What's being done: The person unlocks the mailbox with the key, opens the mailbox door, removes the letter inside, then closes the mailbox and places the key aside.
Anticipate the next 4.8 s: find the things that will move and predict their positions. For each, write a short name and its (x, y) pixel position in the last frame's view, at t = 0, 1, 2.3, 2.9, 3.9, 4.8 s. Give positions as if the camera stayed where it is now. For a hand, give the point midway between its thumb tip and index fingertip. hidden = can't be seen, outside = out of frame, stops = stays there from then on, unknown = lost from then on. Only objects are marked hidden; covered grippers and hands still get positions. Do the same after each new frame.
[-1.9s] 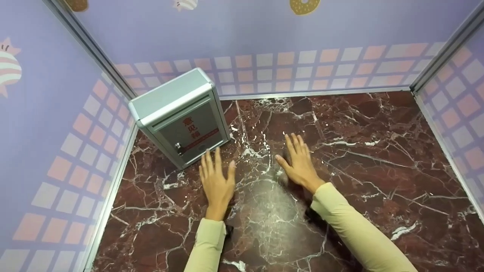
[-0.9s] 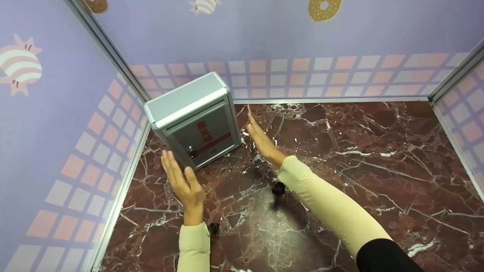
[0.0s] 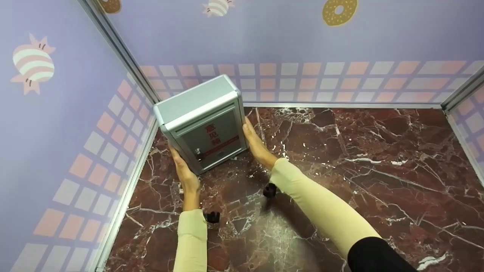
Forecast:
silver metal mailbox: (203, 127) (214, 133) (256, 140) (285, 141) (315, 143) (317, 145)
left hand: (169, 146) (177, 153) (213, 153) (239, 150) (267, 150) (263, 119)
right hand: (243, 117) (255, 128) (296, 146) (326, 152) (353, 159) (351, 167)

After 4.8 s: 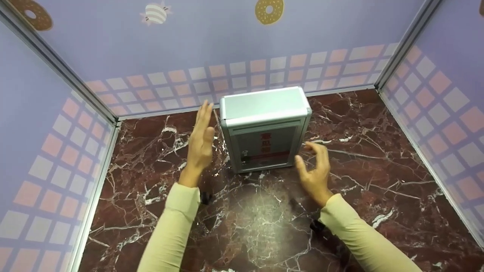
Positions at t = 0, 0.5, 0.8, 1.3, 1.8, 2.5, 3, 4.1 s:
left hand: (209, 113) (224, 101) (236, 101) (247, 106) stops
right hand: (298, 146) (258, 156) (247, 159) (242, 159) stops

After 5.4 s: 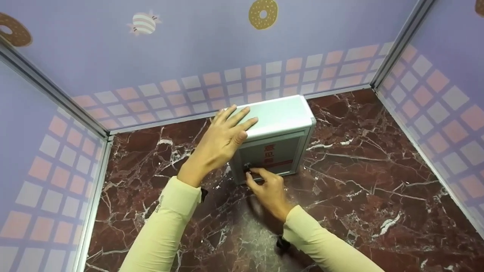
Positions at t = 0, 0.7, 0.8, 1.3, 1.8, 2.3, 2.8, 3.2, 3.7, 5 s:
small mailbox key: (247, 168) (248, 168) (248, 169) (248, 171) (252, 176) (258, 185) (264, 191) (271, 196) (286, 204) hidden
right hand: (246, 170) (247, 170) (247, 170) (248, 172) (251, 179) (259, 185) (266, 192) (273, 195) (286, 201) (311, 201)

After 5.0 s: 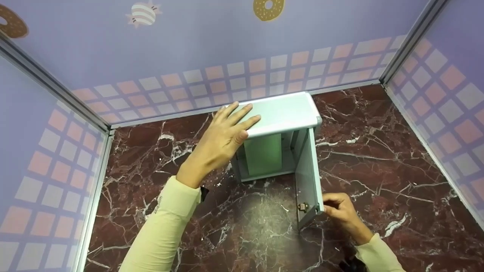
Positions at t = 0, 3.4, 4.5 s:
left hand: (250, 121) (259, 143) (257, 149)
right hand: (314, 202) (336, 195) (335, 197)

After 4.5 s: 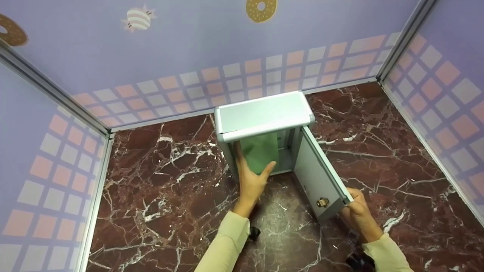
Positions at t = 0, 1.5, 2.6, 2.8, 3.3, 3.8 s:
light green envelope: (260, 152) (268, 152) (281, 172) (277, 184) (255, 208) (228, 213)
left hand: (253, 148) (260, 150) (272, 167) (270, 178) (256, 207) (229, 210)

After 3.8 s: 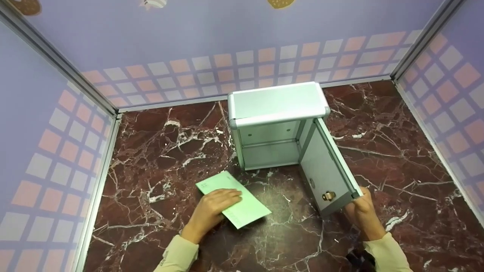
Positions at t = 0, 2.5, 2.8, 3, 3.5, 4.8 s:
light green envelope: (233, 199) (201, 159) (201, 158) (201, 158) (205, 157) (205, 157)
left hand: (234, 197) (204, 159) (205, 158) (206, 152) (220, 101) (241, 102)

